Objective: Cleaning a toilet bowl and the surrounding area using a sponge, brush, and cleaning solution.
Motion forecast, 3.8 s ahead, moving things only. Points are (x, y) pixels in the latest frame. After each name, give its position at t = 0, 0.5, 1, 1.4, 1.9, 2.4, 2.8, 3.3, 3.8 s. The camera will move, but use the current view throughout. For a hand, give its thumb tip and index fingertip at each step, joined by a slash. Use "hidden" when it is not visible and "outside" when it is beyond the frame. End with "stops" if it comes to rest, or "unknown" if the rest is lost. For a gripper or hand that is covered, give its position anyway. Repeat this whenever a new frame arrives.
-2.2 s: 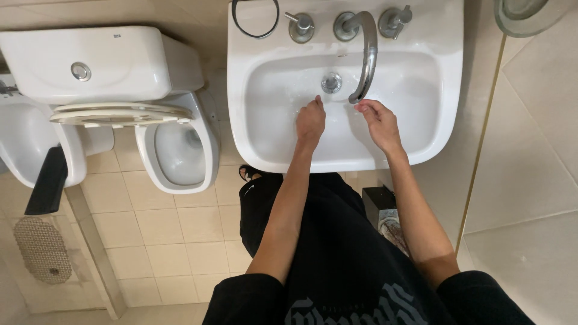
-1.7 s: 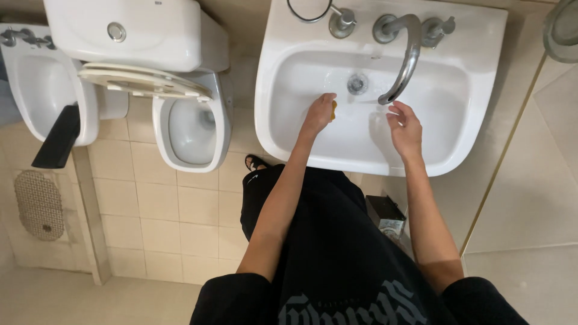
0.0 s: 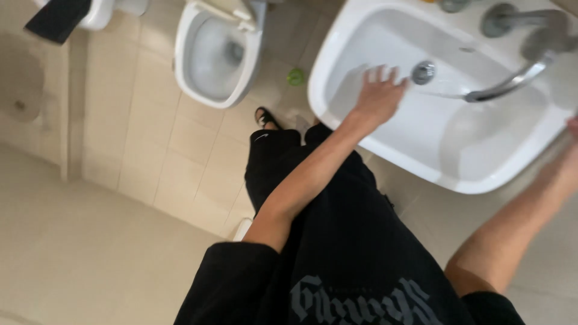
clear glass cup: hidden hidden outside (440, 111) (430, 99) (405, 107) (357, 97) (294, 3) outside
cream toilet lid: (230, 5) (230, 5) (230, 5) (230, 5) (230, 5) (230, 5) outside outside outside
cream toilet seat: (222, 11) (222, 11) (222, 11) (222, 11) (222, 11) (222, 11) outside (186, 1) (186, 5)
left hand: (396, 92)/(417, 75) (399, 86)/(419, 58) (378, 88)/(400, 69) (403, 92)/(410, 69) (301, 66)/(298, 41) (175, 8)/outside outside outside outside

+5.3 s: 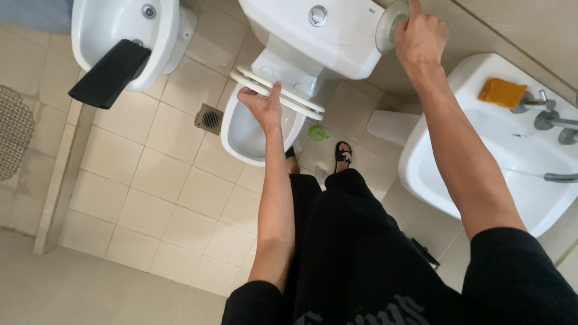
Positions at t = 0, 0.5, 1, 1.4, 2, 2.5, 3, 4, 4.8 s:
clear glass cup: (391, 27) (488, 142) (549, 171) (540, 156) (415, 90) (279, 73) (356, 73) (545, 186) (351, 101)
cream toilet lid: (281, 89) (282, 89) (279, 97) (273, 98) (268, 94) (264, 86) (271, 86) (299, 84) (286, 83)
cream toilet seat: (276, 97) (276, 109) (271, 129) (267, 140) (263, 115) (262, 103) (266, 104) (286, 108) (280, 103)
left hand: (278, 84)/(251, 88) (274, 94)/(245, 93) (258, 105)/(239, 108) (245, 121)/(235, 125) (248, 99)/(232, 100) (252, 87)/(234, 85) (264, 90)/(237, 84) (281, 95)/(263, 85) (283, 90)/(252, 82)
right hand: (408, 28)/(412, 6) (491, 159)/(493, 144) (547, 188)/(556, 178) (538, 173)/(547, 164) (430, 101)/(432, 83) (293, 72)/(290, 51) (375, 82)/(377, 62) (548, 201)/(555, 191) (370, 105)/(375, 87)

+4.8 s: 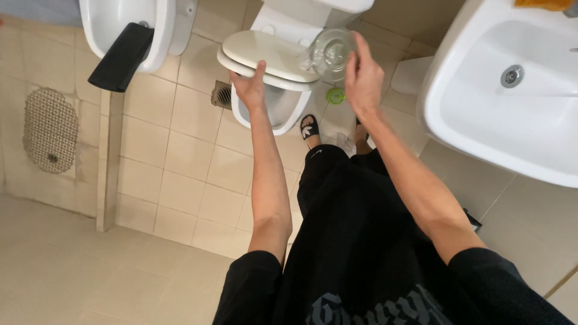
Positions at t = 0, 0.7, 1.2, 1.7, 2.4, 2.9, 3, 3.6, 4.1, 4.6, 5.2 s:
clear glass cup: (331, 55) (479, 70) (560, 129) (553, 131) (539, 128) (502, 108) (479, 97) (291, 24) (304, 41) (367, 30) (527, 109)
cream toilet lid: (270, 56) (271, 50) (271, 47) (274, 43) (270, 28) stops
cream toilet seat: (268, 79) (267, 68) (270, 57) (275, 56) (267, 66) (264, 90) (259, 89) (250, 83) (244, 84) (245, 81) (255, 84)
left hand: (263, 62)/(233, 61) (262, 52)/(229, 48) (263, 33)/(228, 34) (269, 22)/(237, 32) (246, 56)/(222, 48) (235, 96)/(227, 95) (232, 100)/(223, 100) (227, 101)/(225, 103) (227, 100)/(223, 104) (226, 97)/(221, 97) (226, 97)/(222, 92)
right hand: (354, 56)/(355, 33) (492, 84)/(498, 63) (566, 146)/(572, 134) (558, 153)/(567, 135) (542, 142)/(551, 130) (512, 122)/(518, 105) (491, 112)/(497, 94) (308, 23)/(303, 28) (323, 41)/(319, 46) (385, 48)/(387, 25) (525, 126)/(537, 113)

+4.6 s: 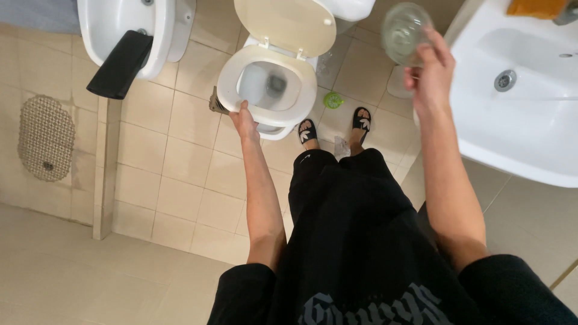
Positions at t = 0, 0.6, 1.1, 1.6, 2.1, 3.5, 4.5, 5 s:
clear glass cup: (406, 33) (539, 112) (542, 100) (441, 79) (305, 59) (478, 163) (545, 115) (546, 107)
cream toilet seat: (266, 86) (282, 90) (283, 96) (269, 97) (261, 88) (282, 73) (390, 146) (390, 146)
left hand: (246, 101)/(239, 102) (247, 101)/(241, 96) (248, 107)/(241, 102) (245, 97)/(235, 93) (251, 76)/(237, 78) (284, 41)/(265, 42) (435, 113)/(434, 85) (463, 92)/(476, 76)
right hand: (426, 52)/(427, 29) (558, 135)/(569, 122) (556, 127)/(568, 115) (454, 103)/(455, 85) (308, 62)/(307, 53) (500, 191)/(503, 175) outside outside

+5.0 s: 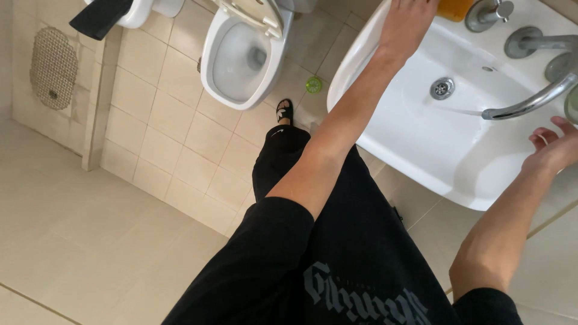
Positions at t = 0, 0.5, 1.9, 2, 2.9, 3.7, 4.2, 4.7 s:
green toilet brush: (313, 85) (313, 85) (313, 85) (313, 85) (389, 123) outside outside (543, 194)
green brush holder cup: (313, 86) (313, 86) hidden hidden (350, 103) (467, 119) (469, 107) (468, 101)
right hand: outside/(565, 124) (478, 138)/(479, 128) (354, 99)/(350, 96) (351, 100)/(349, 97) (310, 101)/(341, 71) outside/(570, 198) outside (560, 185)/(557, 179)

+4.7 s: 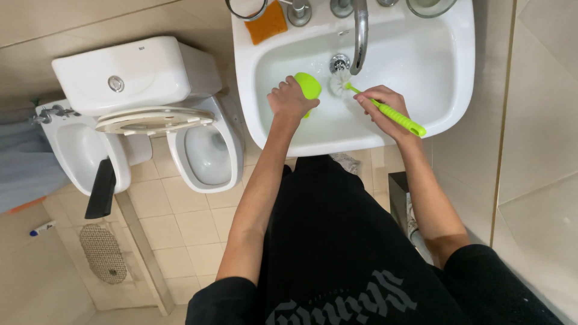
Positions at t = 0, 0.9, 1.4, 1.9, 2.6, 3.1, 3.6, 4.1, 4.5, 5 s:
green toilet brush: (379, 107) (377, 106) (410, 79) (423, 93) (470, 145) (464, 147) (462, 140) (417, 113) (427, 113) (403, 47)
green brush holder cup: (307, 88) (305, 88) (303, 89) (308, 91) (355, 79) (343, 90) (333, 98) (317, 93) (346, 87) (325, 100)
left hand: (316, 107)/(288, 86) (315, 104)/(288, 76) (316, 104)/(286, 76) (319, 108)/(292, 78) (360, 101)/(349, 61) (345, 110)/(337, 67) (337, 88)/(333, 90) (328, 98)/(308, 82) (342, 107)/(340, 66) (336, 106)/(317, 82)
right hand: (360, 100)/(357, 97) (369, 105)/(359, 104) (385, 81)/(384, 76) (413, 85)/(408, 84) (453, 127)/(450, 124) (450, 125)/(448, 122) (447, 118)/(444, 114) (406, 101)/(402, 98) (414, 100)/(414, 94) (394, 50)/(395, 34)

